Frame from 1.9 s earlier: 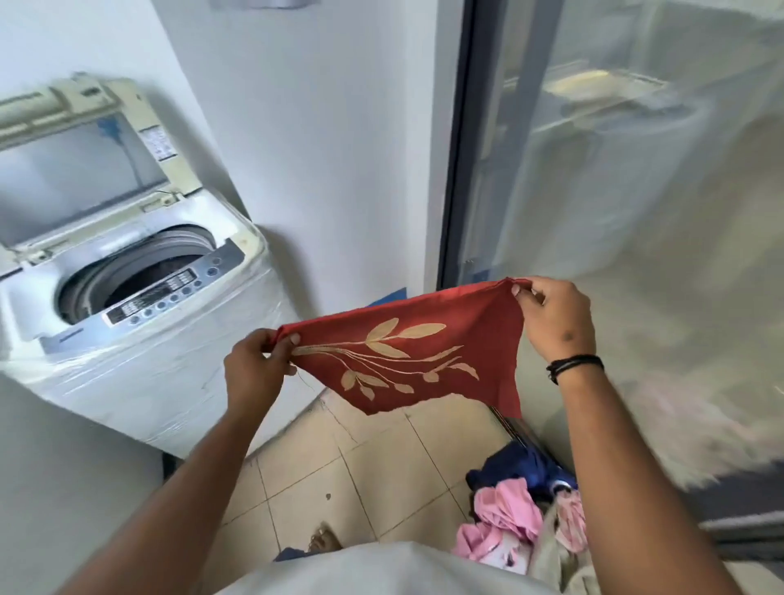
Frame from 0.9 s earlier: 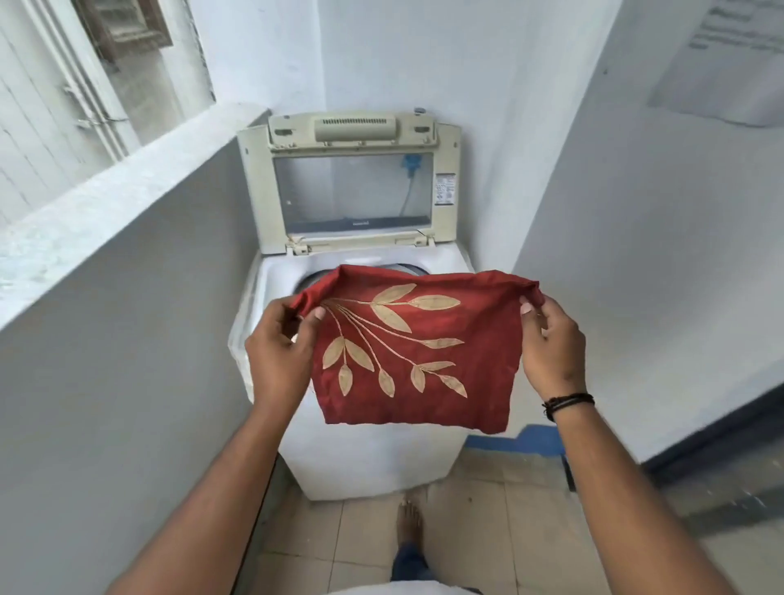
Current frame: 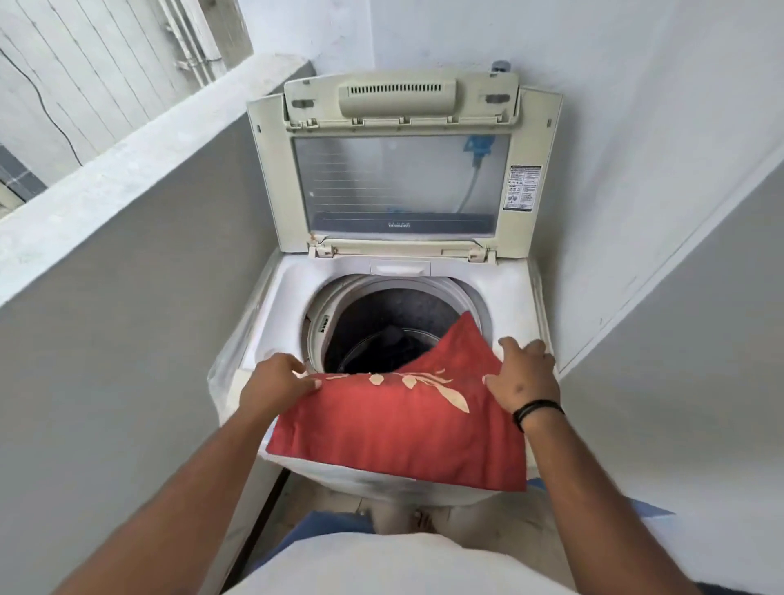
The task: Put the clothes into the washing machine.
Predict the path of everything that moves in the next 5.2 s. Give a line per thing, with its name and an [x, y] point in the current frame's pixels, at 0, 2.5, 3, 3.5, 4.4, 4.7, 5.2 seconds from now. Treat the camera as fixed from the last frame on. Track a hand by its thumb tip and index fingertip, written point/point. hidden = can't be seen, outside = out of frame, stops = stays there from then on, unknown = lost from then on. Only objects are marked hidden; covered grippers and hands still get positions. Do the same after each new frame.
red cloth with leaf pattern: [404, 417] [392, 374] [390, 377] [382, 363] stops
left hand: [321, 383]/[305, 374] [390, 372]/[386, 360] [388, 397]/[390, 385] [394, 378]/[391, 373] [352, 375]/[333, 399] [350, 375]/[329, 400] [417, 439]/[424, 438]
right hand: [490, 376]/[505, 348] [401, 361]/[408, 349] [398, 400]/[398, 389] [394, 386]/[397, 373] [421, 378]/[441, 412] [421, 379]/[429, 414] [465, 569]/[489, 561]

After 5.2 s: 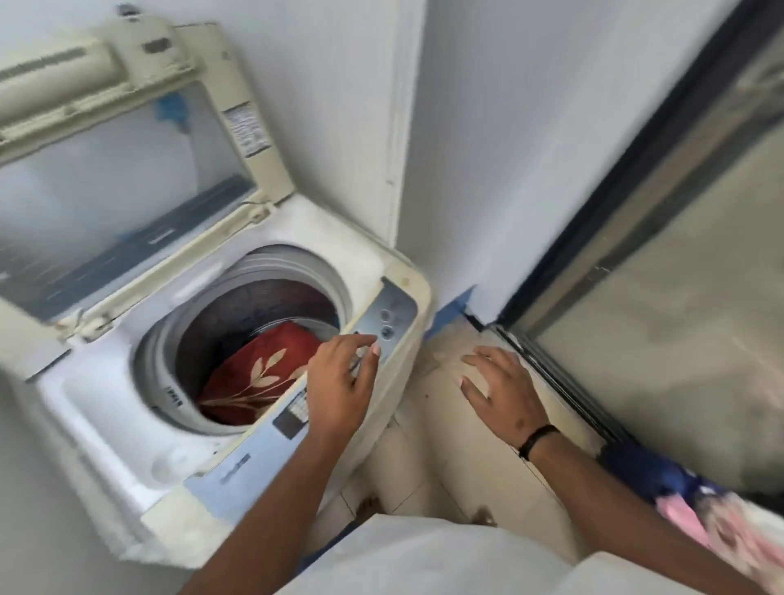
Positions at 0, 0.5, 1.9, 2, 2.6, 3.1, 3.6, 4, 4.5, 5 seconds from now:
pink patterned cloth: [741, 540] [741, 540] [741, 540] [741, 540] [741, 540] [756, 554] [739, 584] [731, 590] outside outside
left hand: [373, 346]/[374, 344] [638, 506]/[639, 481] outside outside [757, 557]/[732, 570] outside/[773, 581] [779, 576]/[756, 586] [760, 544]/[762, 548] outside outside
right hand: [462, 378]/[463, 364] [743, 594]/[744, 586] outside outside outside outside outside outside outside outside

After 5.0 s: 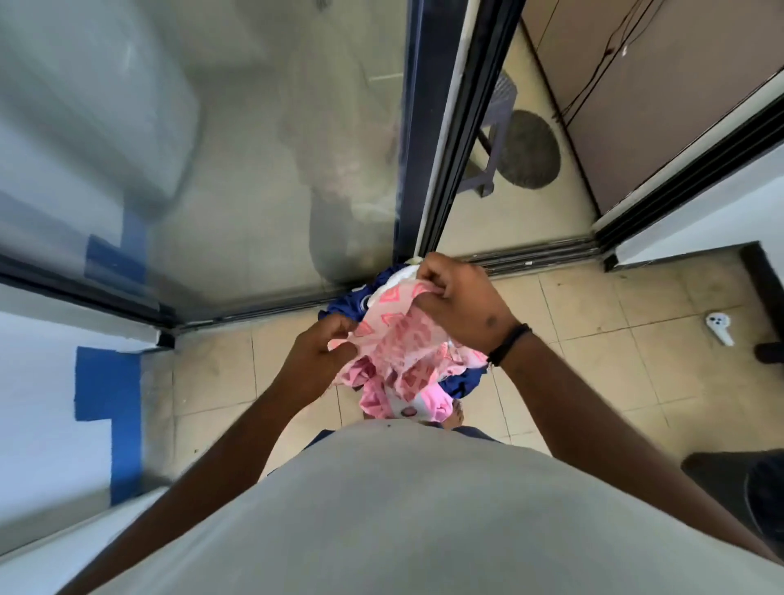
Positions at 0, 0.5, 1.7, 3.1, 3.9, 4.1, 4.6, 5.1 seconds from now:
pink patterned cloth: [402, 341] [419, 287] [428, 227] [303, 449] outside outside outside outside
left hand: [359, 348]/[356, 343] [379, 329]/[370, 336] [415, 289]/[411, 296] [253, 449]/[231, 445] outside outside unknown
right hand: [417, 292]/[424, 290] [466, 221]/[439, 218] [460, 247]/[448, 223] [302, 410]/[278, 408] outside outside outside outside

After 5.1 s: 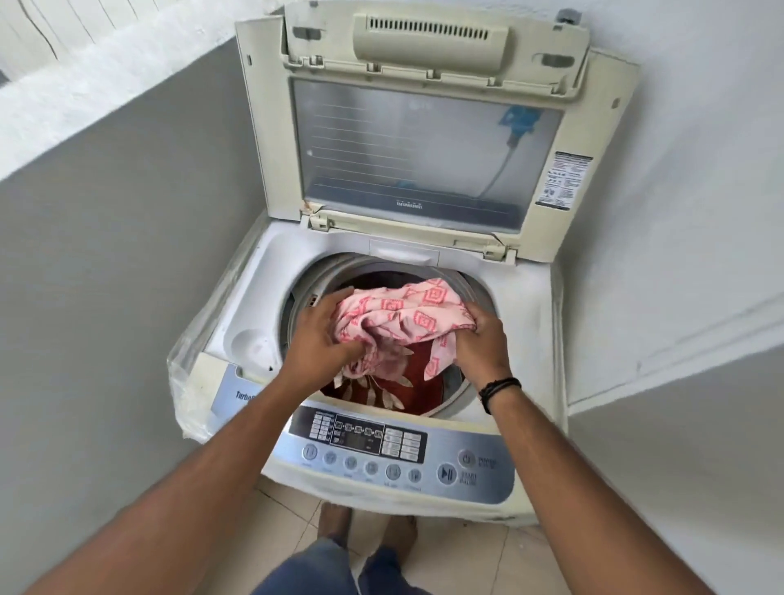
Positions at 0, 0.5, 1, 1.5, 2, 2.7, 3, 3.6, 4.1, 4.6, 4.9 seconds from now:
pink patterned cloth: [398, 319] [390, 356] [374, 356] [373, 352] [373, 352] hidden hidden hidden hidden hidden hidden
left hand: [365, 349]/[354, 291] [342, 348]/[359, 343] [377, 346]/[382, 318] [373, 347]/[380, 336] [444, 427]/[452, 427] outside outside unknown
right hand: [459, 326]/[441, 304] [427, 313]/[417, 313] [395, 323]/[398, 327] [390, 326]/[383, 331] [531, 481]/[517, 472] outside unknown

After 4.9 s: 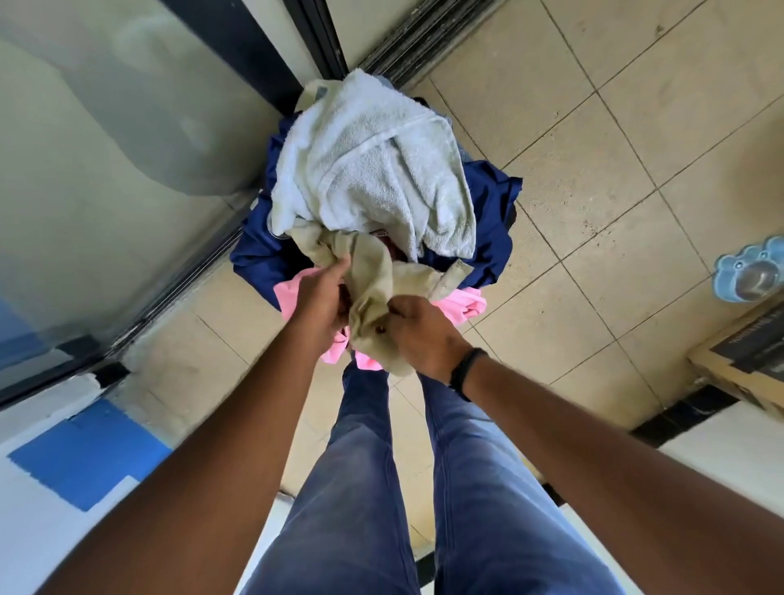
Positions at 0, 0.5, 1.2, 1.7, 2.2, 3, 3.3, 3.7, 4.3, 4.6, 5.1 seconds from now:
beige buttoned garment: [374, 294] [397, 311] [337, 326] [385, 358] [119, 563] hidden hidden hidden outside outside outside
left hand: [350, 258]/[359, 272] [429, 340]/[422, 358] [318, 253]/[323, 261] [354, 397]/[369, 378] unknown
right hand: [381, 312]/[390, 332] [379, 292]/[385, 264] [340, 338]/[352, 358] [378, 375]/[366, 343] [425, 420]/[416, 395] unknown

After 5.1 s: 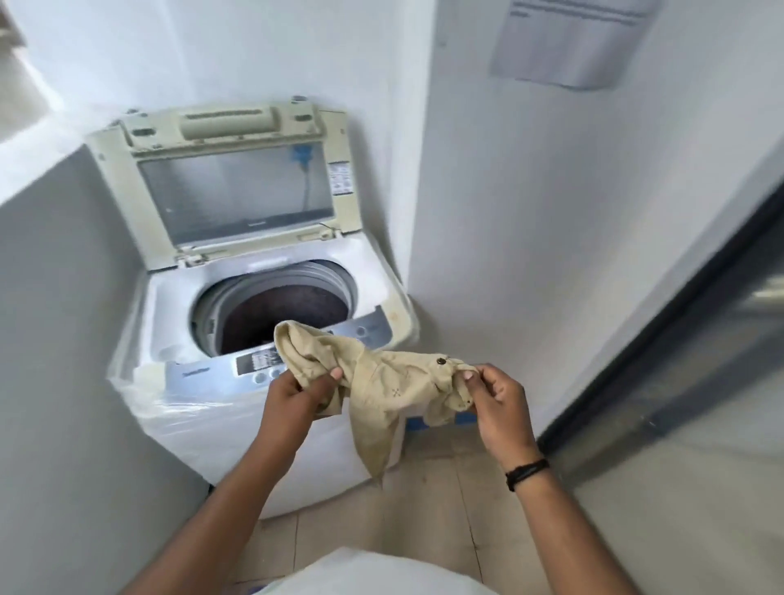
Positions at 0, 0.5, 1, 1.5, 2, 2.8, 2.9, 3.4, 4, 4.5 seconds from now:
beige buttoned garment: [377, 383] [312, 310] [266, 211] [286, 297] [303, 372] [292, 353] [292, 353] [292, 353] hidden hidden
left hand: [335, 373]/[336, 372] [254, 315]/[255, 318] [205, 208]/[200, 202] [257, 291]/[243, 302] [270, 364]/[266, 368] [274, 350]/[275, 350] [269, 344]/[268, 351] [257, 335]/[246, 357] [322, 385]/[323, 367] outside
right hand: [465, 369]/[461, 387] [381, 268]/[373, 281] [318, 186]/[309, 190] [306, 279]/[312, 284] [329, 371]/[331, 371] [300, 332]/[303, 337] [302, 321]/[305, 329] [310, 322]/[319, 340] [367, 452]/[374, 445] outside

